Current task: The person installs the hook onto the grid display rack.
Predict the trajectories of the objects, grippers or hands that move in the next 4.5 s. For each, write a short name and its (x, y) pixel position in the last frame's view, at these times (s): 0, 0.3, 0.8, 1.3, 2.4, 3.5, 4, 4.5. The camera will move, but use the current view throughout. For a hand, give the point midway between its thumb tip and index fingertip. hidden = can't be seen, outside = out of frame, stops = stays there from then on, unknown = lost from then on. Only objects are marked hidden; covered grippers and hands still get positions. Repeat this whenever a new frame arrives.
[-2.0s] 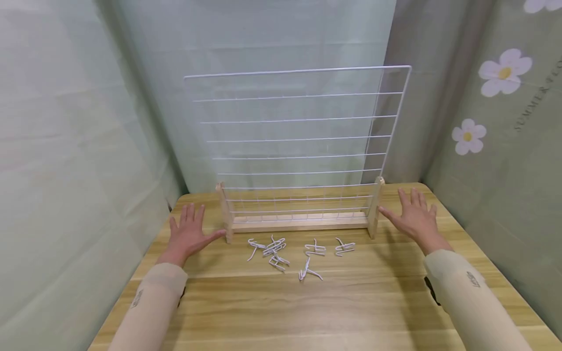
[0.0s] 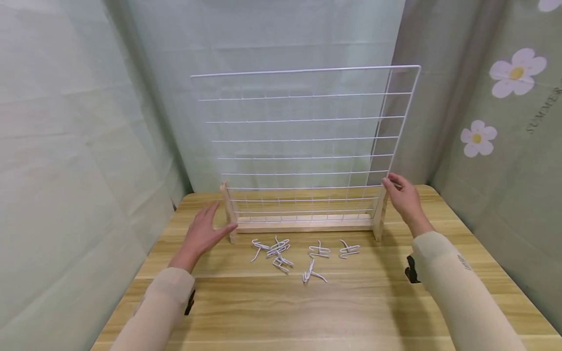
left hand: (215, 213) (217, 215) (235, 221) (242, 227) (246, 246) stops

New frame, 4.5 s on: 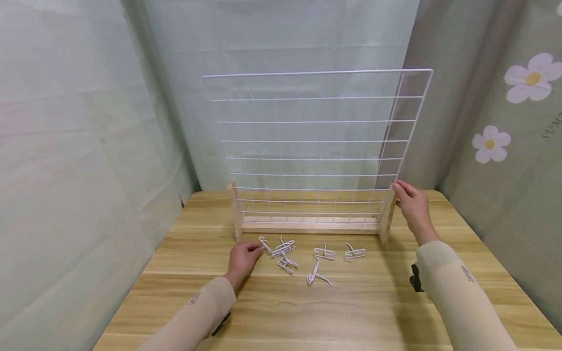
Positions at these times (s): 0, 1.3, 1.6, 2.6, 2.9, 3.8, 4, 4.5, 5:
white metal hook: (265, 246) (258, 238) (257, 232) (252, 202) (251, 191) (245, 162) (246, 162) (249, 165) (250, 167)
left hand: (253, 249) (247, 243) (246, 238) (243, 207) (241, 197) (237, 168) (237, 168) (241, 172) (240, 179)

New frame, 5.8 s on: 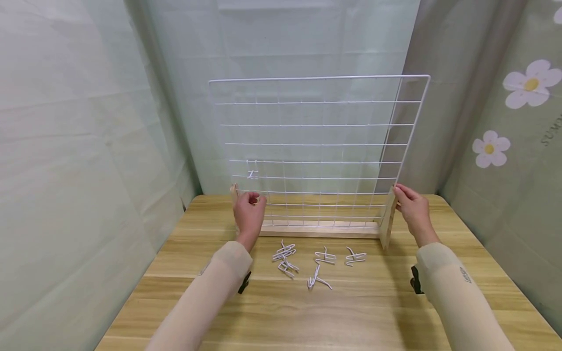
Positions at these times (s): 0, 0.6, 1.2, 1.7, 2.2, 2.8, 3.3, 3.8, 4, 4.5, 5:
left hand: (251, 198) (260, 217) (262, 234) (266, 248) (265, 251) (265, 247) (263, 245) (265, 249) (266, 250) (262, 245) (263, 245)

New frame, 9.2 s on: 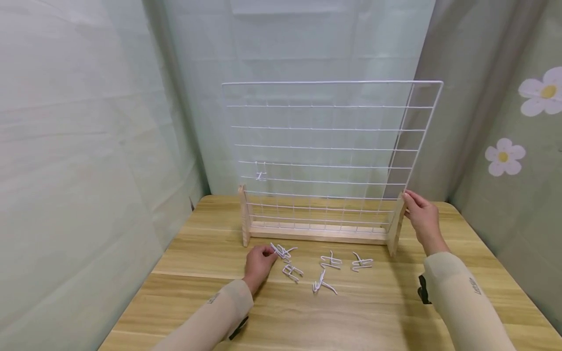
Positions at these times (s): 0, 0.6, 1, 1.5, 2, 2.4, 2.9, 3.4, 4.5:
white metal hook: (278, 252) (279, 247) (278, 250) (277, 250) (274, 243) (275, 238) (275, 223) (280, 215) (281, 180)
left hand: (266, 255) (268, 251) (269, 255) (264, 255) (260, 246) (262, 239) (266, 226) (271, 218) (271, 184)

